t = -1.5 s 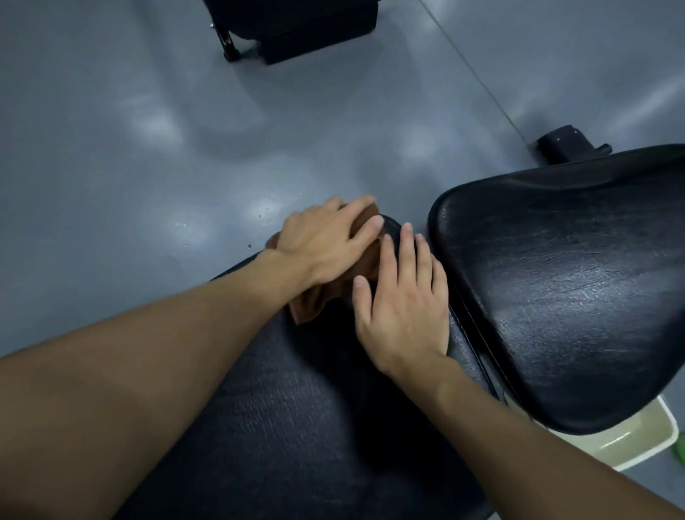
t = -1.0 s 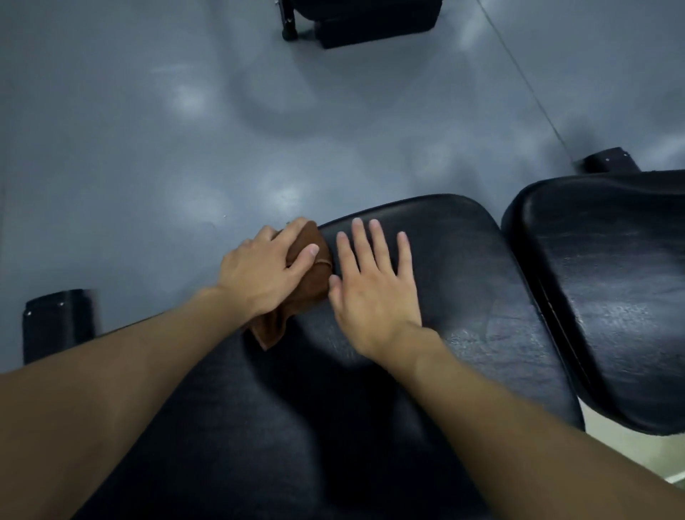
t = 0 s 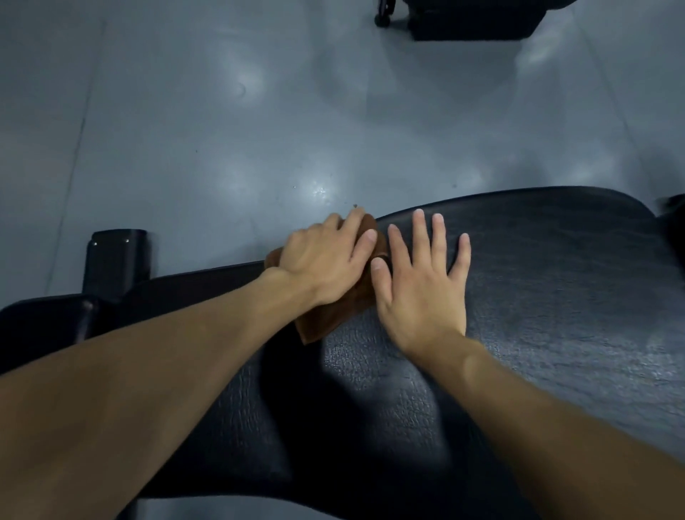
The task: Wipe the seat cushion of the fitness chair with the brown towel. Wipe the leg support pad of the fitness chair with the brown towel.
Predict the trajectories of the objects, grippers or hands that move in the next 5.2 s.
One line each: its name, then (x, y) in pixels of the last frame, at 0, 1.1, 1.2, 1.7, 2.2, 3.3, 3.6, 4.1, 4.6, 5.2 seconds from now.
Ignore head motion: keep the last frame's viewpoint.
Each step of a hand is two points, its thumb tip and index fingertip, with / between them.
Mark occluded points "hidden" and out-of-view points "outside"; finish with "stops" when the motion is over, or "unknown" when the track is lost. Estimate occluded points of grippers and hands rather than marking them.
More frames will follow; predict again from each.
brown towel: (334, 279) (190, 312) (179, 316) (163, 328) (155, 344) (147, 433) (156, 397) (34, 428) outside (37, 395)
left hand: (370, 233)/(359, 211) (209, 280)/(210, 256) (191, 280)/(187, 259) (157, 292)/(134, 267) (137, 327)/(117, 295) (129, 422)/(101, 381) (142, 373)/(110, 339) (9, 406)/outside outside outside
right hand: (377, 258)/(396, 226) (209, 313)/(231, 268) (194, 319)/(220, 271) (186, 332)/(217, 278) (179, 333)/(202, 278) (156, 409)/(164, 346) (150, 415)/(162, 344) (151, 424)/(164, 350) outside outside/(13, 352)

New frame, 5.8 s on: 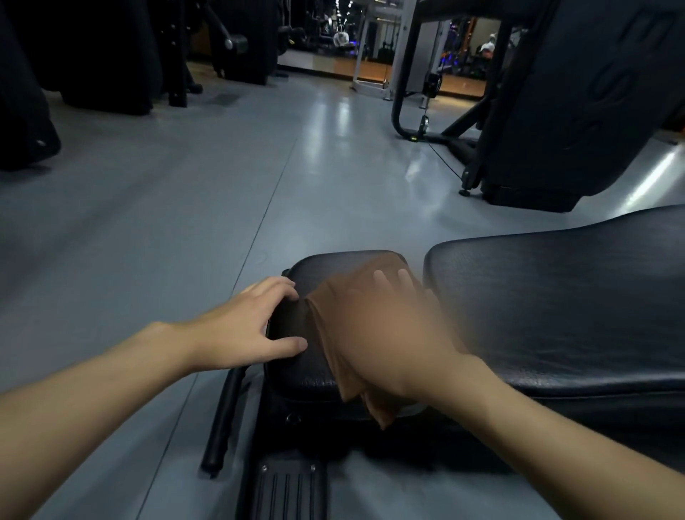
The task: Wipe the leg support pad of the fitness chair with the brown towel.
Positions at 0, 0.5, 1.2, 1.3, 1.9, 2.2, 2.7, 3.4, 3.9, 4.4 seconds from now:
brown towel: (372, 327) (349, 295) (323, 285) (327, 293) (315, 293) (367, 280) (320, 310) (348, 350) (382, 339) (383, 321)
left hand: (312, 345)/(304, 295) (299, 383)/(290, 297) (292, 399)/(268, 298) (293, 399)/(262, 292) (294, 397)/(256, 283) (292, 396)/(277, 306) (293, 393)/(268, 324) (287, 390)/(273, 338) (306, 339)/(299, 326) (305, 342)/(301, 328)
right hand: (338, 327)/(349, 287) (325, 290)/(328, 263) (293, 279)/(305, 262) (292, 292)/(303, 269) (274, 295)/(285, 273) (350, 268)/(359, 259) (290, 306)/(297, 277) (319, 340)/(335, 301) (343, 345)/(364, 303) (358, 323)/(373, 280)

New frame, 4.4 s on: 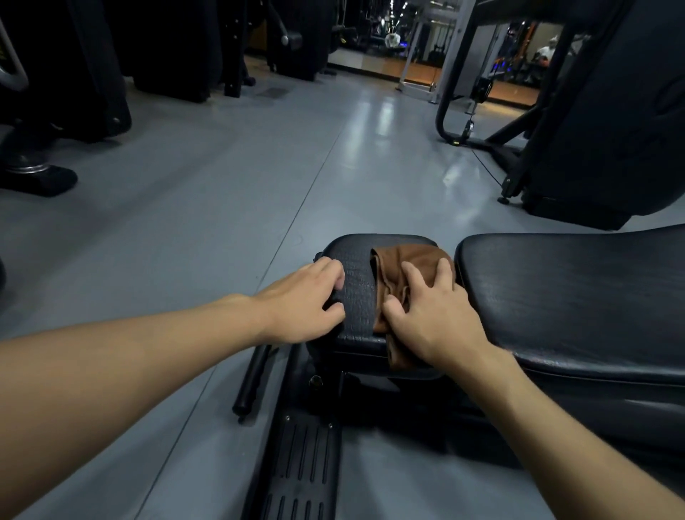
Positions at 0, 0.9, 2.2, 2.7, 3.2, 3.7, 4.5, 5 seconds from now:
brown towel: (412, 295) (394, 252) (401, 254) (399, 254) (384, 251) (352, 259) (332, 301) (346, 322)
left hand: (339, 303)/(337, 290) (354, 256)/(360, 239) (426, 234)/(415, 236) (423, 236)/(409, 240) (400, 233)/(381, 242) (362, 243)/(329, 234) (348, 274)/(312, 280) (358, 306)/(294, 321)
right hand: (389, 293)/(406, 258) (374, 244)/(379, 224) (440, 240)/(446, 242) (433, 243)/(439, 250) (430, 245)/(438, 244) (388, 254)/(382, 248) (376, 255)/(366, 245) (382, 253)/(373, 246)

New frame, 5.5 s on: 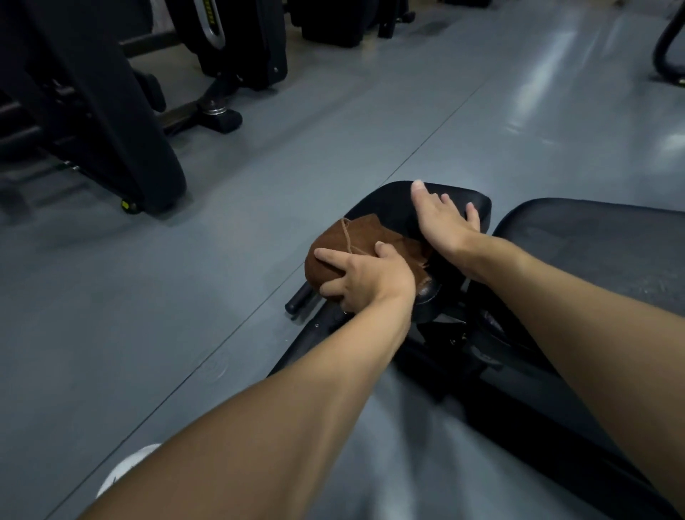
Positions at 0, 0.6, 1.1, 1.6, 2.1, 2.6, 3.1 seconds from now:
brown towel: (362, 257) (374, 264) (410, 260) (434, 185) hidden hidden hidden
left hand: (375, 243)/(311, 254) (367, 250)/(347, 254) (437, 247)/(432, 229) (438, 175)/(448, 142) unknown
right hand: (416, 186)/(414, 189) (444, 175)/(425, 193) (474, 185)/(468, 220) (451, 128)/(439, 160) unknown

